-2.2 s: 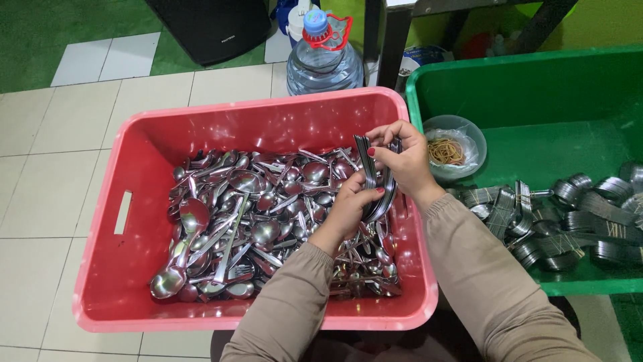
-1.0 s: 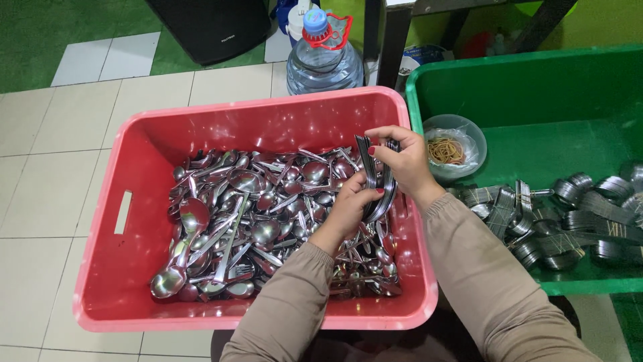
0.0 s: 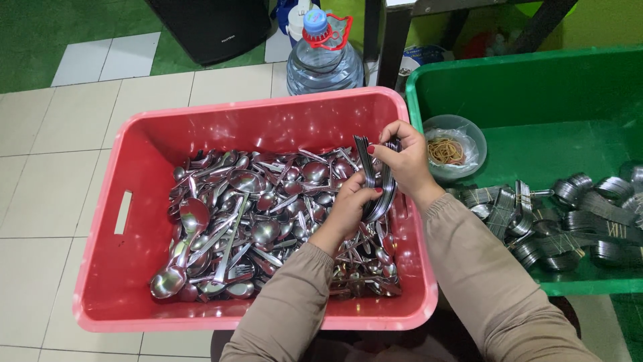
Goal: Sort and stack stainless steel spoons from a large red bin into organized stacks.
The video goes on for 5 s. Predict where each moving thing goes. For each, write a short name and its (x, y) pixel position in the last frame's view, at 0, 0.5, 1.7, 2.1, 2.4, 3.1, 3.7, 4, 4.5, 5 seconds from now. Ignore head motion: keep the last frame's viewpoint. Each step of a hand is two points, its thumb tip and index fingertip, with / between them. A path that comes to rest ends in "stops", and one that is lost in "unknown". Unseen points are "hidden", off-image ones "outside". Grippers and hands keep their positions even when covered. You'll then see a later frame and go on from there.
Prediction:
right hand: (372, 148)/(384, 142) (371, 148)/(386, 143) (370, 152)/(366, 137) (369, 151)/(380, 142) (370, 151)/(385, 144) (374, 150)/(386, 144) (369, 152)/(365, 138) stops

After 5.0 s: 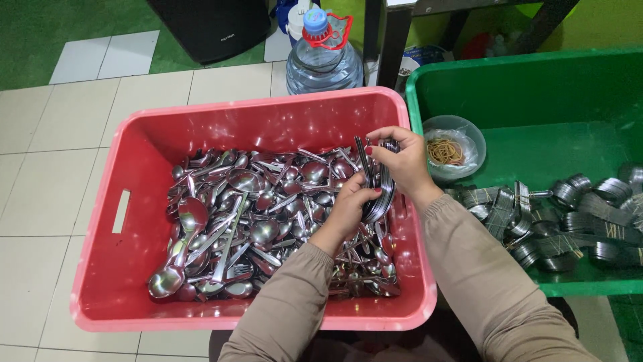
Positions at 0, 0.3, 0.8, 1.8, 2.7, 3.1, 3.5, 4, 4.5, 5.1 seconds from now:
stack of steel spoons: (379, 183) (379, 183) (379, 183) (381, 184) (381, 184) (381, 185) (382, 185) (382, 185) (380, 185) (364, 188)
left hand: (376, 191)/(383, 174) (378, 192)/(385, 177) (378, 194)/(385, 176) (377, 185)/(383, 171) (375, 183)/(383, 169) (376, 184)/(385, 172) (377, 187)/(386, 173) (379, 189)/(387, 174) (388, 202)/(385, 182) (382, 188)/(383, 192)
right hand: (371, 149)/(370, 139) (371, 151)/(376, 140) (370, 151)/(384, 144) (365, 151)/(365, 137) (367, 150)/(382, 143) (373, 151)/(383, 143) (365, 150)/(366, 135) (362, 153)/(362, 137) (367, 155)/(375, 145) (455, 119)/(454, 117)

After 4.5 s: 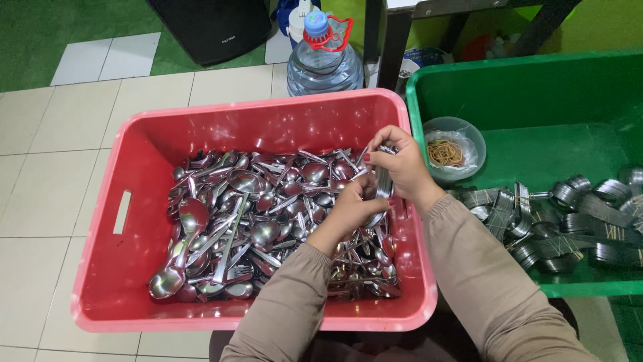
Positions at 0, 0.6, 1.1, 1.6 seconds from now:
stack of steel spoons: (382, 186) (365, 189) (353, 181) (354, 179)
left hand: (389, 203)/(387, 183) (383, 189)/(385, 193) (369, 178)/(371, 184) (373, 178)/(374, 179)
right hand: (368, 156)/(377, 145) (456, 120)/(455, 118) (432, 154)/(433, 155) (462, 119)/(460, 123)

